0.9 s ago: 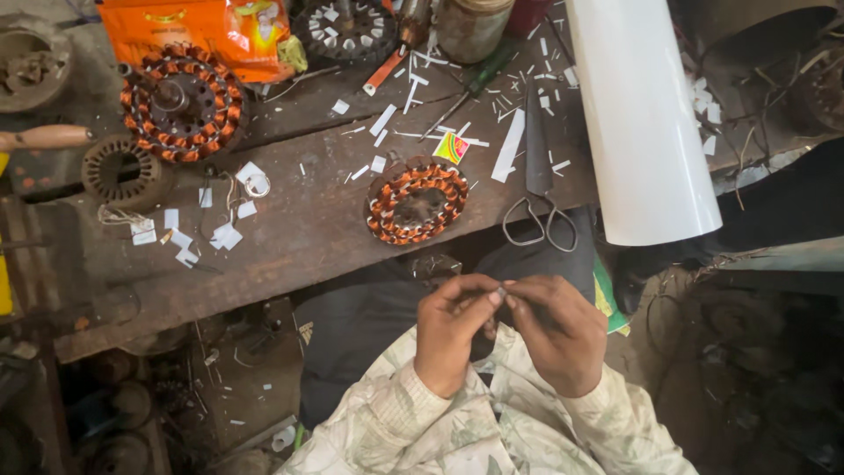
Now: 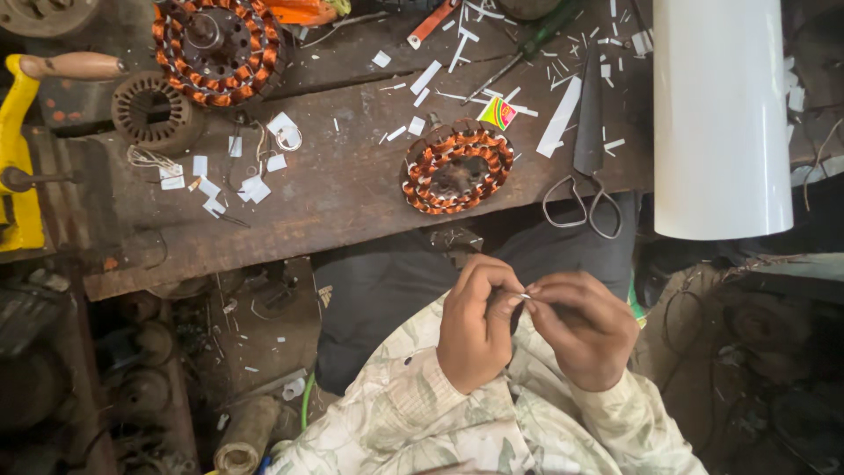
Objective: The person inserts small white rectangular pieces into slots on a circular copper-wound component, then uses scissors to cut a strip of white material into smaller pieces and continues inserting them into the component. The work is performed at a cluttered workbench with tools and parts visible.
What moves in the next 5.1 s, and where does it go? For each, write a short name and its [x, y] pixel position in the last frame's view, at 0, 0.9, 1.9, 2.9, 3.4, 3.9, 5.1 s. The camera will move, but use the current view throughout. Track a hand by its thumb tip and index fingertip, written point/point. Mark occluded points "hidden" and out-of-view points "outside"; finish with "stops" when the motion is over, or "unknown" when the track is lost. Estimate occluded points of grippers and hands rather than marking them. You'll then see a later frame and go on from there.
small white insulation piece: [524, 297] [527, 300] hidden hidden [412, 260] hidden [528, 239]
left hand: [515, 289]/[512, 285] [519, 295]/[518, 290] [395, 250]/[393, 242] [380, 256]/[384, 255] [376, 258]/[379, 249] [379, 258]/[382, 255] [425, 182]/[414, 170]
right hand: [532, 302]/[542, 290] [536, 311]/[541, 297] [509, 256]/[504, 244] [463, 290]/[471, 277] [461, 285]/[467, 268] [460, 278]/[465, 266] [532, 248]/[544, 238]

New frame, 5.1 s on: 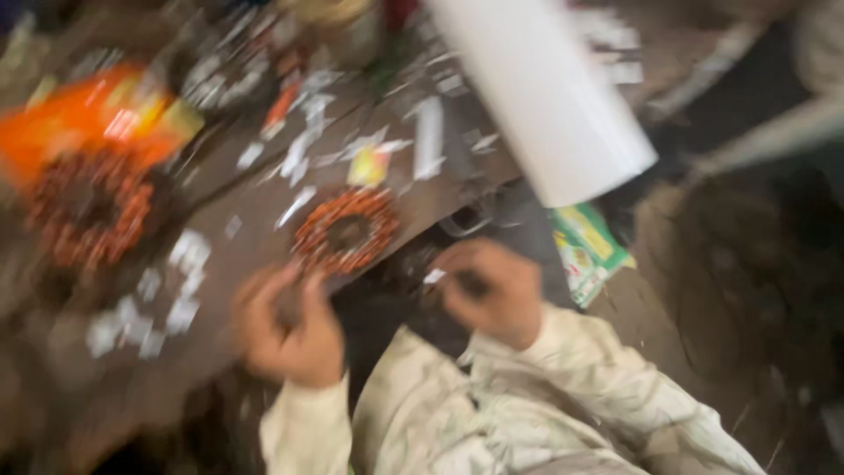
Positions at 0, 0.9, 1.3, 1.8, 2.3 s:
copper-wound circular stator: [346, 232] [249, 261] [276, 256] [294, 257] [303, 262]
small white insulation piece: [434, 276] [309, 265] [335, 278] [340, 285] [355, 293]
left hand: [315, 275]/[295, 275] [308, 286]/[283, 266] [306, 295]/[294, 280] [320, 298]/[309, 288] [330, 307]/[317, 294]
right hand: [442, 280]/[445, 270] [328, 272]/[307, 266] [353, 282]/[332, 273] [357, 292]/[339, 286] [367, 301]/[353, 291]

